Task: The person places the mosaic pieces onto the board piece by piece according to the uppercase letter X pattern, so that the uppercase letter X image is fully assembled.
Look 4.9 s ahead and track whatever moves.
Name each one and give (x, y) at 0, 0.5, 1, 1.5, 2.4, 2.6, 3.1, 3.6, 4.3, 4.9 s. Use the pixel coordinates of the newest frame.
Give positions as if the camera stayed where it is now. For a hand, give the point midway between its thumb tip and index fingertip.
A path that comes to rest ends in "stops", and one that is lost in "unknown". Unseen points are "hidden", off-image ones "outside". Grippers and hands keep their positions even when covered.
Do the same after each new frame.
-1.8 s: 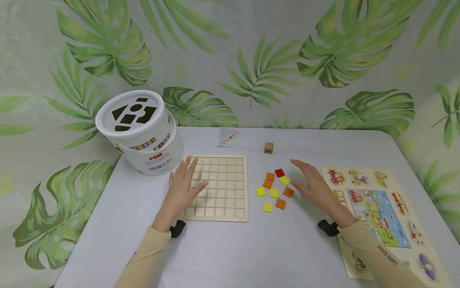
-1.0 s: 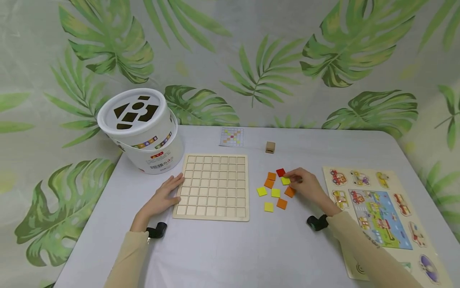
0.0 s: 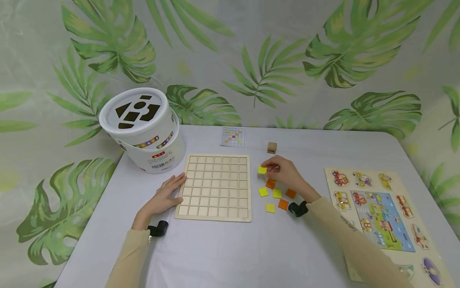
yellow square mosaic tile: (262, 170) (210, 165) (200, 167) stops
orange square mosaic tile: (273, 177) (273, 177) (273, 177) (273, 177) (273, 177) (274, 177) (269, 172) (237, 166) stops
right hand: (266, 170) (216, 165) (206, 165) (212, 163) (279, 175) (277, 177) (270, 173) (240, 166) (238, 167) (262, 178)

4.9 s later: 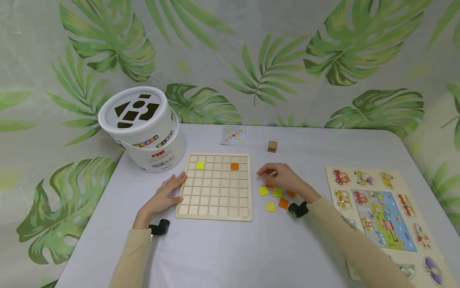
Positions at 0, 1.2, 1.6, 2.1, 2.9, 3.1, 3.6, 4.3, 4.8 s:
yellow square mosaic tile: (264, 191) (237, 177) (211, 171) (208, 174) stops
orange square mosaic tile: (270, 184) (270, 184) (270, 184) (270, 184) (270, 184) (270, 183) (265, 180) (226, 173) (225, 174)
right hand: (263, 177) (240, 177) (215, 172) (211, 173) (273, 180) (272, 183) (267, 180) (229, 173) (229, 173)

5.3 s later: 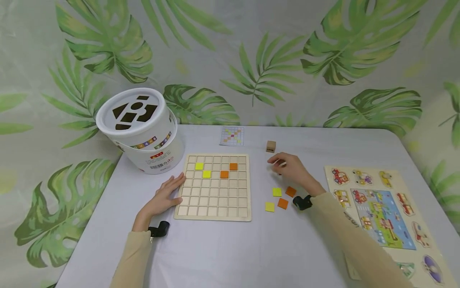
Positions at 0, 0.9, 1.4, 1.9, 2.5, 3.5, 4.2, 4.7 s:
red square mosaic tile: (280, 170) (278, 171) (243, 175) (216, 183) stops
orange square mosaic tile: (290, 191) (290, 191) (290, 191) (290, 191) (290, 191) (291, 192) (279, 187) (225, 187)
right hand: (273, 165) (282, 171) (248, 176) (221, 183) (219, 183) (293, 193) (280, 188) (228, 187)

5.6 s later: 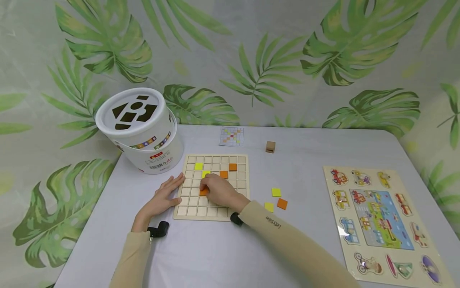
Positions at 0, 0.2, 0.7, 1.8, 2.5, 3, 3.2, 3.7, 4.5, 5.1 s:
yellow square mosaic tile: (276, 192) (276, 192) (276, 192) (265, 187) (222, 192) stops
orange square mosaic tile: (282, 204) (282, 204) (282, 204) (282, 204) (282, 204) (282, 204) (282, 204) (282, 204) (219, 200) (194, 200)
right hand: (209, 191) (210, 189) (265, 185) (267, 187) (228, 191) (257, 190) (277, 196) (284, 204) (222, 199) (198, 200)

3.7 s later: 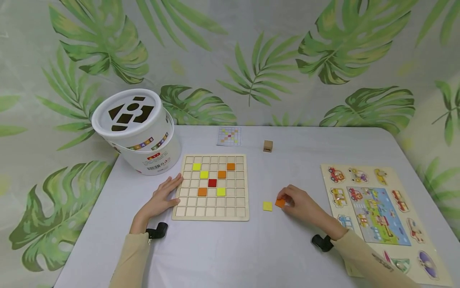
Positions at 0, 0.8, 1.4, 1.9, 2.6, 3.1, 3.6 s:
orange square mosaic tile: (280, 202) (217, 199) (192, 200) stops
yellow square mosaic tile: (267, 206) (267, 206) (267, 206) (267, 206) (267, 206) (250, 201) (230, 202)
right hand: (282, 203) (220, 199) (196, 200) (210, 195) (268, 206) (251, 201) (233, 201)

